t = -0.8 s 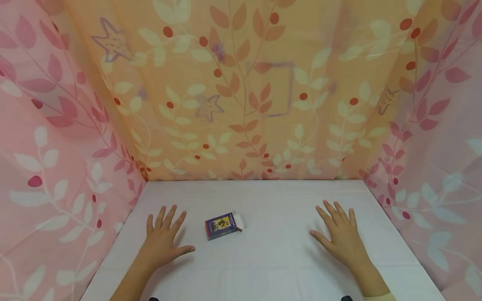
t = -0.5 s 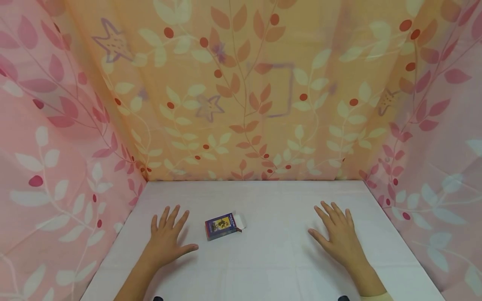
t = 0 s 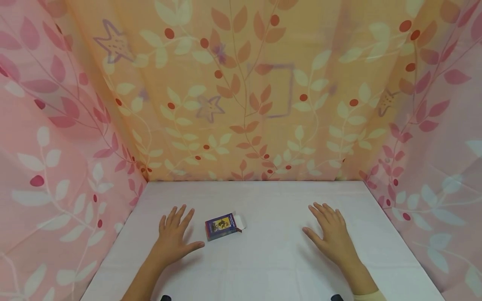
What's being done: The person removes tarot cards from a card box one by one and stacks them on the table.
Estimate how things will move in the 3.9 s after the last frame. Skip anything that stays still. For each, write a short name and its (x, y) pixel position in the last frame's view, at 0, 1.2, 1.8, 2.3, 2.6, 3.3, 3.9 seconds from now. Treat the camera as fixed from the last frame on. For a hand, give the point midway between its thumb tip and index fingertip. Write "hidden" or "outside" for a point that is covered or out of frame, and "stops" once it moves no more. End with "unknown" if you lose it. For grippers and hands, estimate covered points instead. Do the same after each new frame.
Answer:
left hand: (197, 229) (211, 223) (219, 222) (221, 222) (221, 222) (222, 227) (224, 227)
right hand: (306, 220) (286, 216) (272, 215) (266, 215) (262, 216) (259, 219) (256, 222)

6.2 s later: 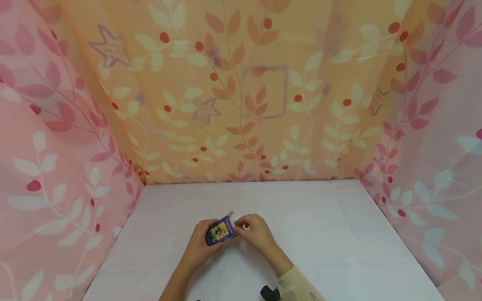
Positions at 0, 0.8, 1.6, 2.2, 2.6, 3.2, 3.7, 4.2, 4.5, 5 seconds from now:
multicolored tarot card: hidden hidden (234, 224) (235, 224) (236, 224) (240, 222) (249, 219) (256, 219) (260, 219) (267, 217)
right hand: (233, 228) (234, 228) (237, 226) (240, 227) (243, 225) (253, 221) (264, 217) (271, 215) (274, 212) (278, 208)

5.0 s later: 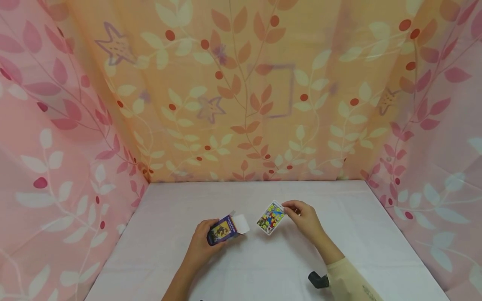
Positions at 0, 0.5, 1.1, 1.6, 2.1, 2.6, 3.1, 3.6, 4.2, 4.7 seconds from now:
right hand: (283, 208) (282, 205) (279, 203) (276, 203) stops

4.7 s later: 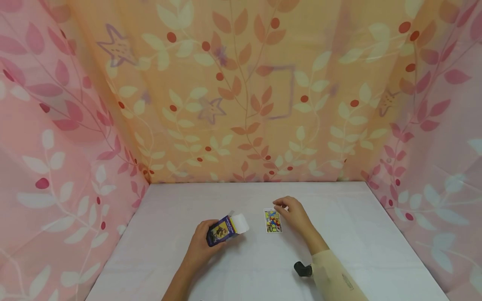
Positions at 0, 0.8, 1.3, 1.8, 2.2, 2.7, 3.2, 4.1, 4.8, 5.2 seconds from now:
purple tarot card box: (221, 231) (221, 231) (221, 231) (222, 232) (224, 233) (227, 234) (230, 235) stops
left hand: (221, 234) (220, 233) (221, 233) (223, 235) (224, 235) (227, 236) (230, 238) stops
right hand: (274, 206) (270, 215) (265, 219) (260, 224) (255, 229) (250, 233) stops

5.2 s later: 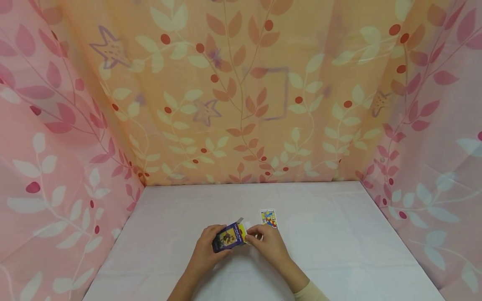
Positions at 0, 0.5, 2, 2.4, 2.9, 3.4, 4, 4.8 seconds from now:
yellow tarot card with a standing figure: (242, 231) (242, 231) (245, 230) (246, 228) (248, 226) (251, 222) (256, 219) (268, 214)
right hand: (246, 237) (246, 237) (251, 230) (255, 228) (257, 223) (263, 217) (268, 212) (277, 202)

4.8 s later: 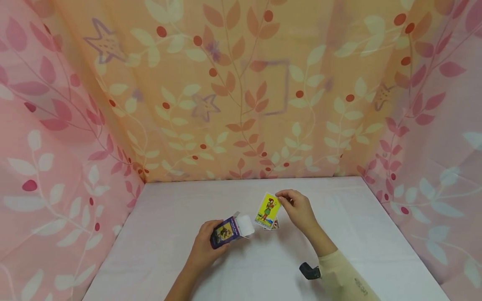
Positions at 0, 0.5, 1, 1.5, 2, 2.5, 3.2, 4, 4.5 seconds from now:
right hand: (277, 198) (275, 193) (272, 198) (271, 200) stops

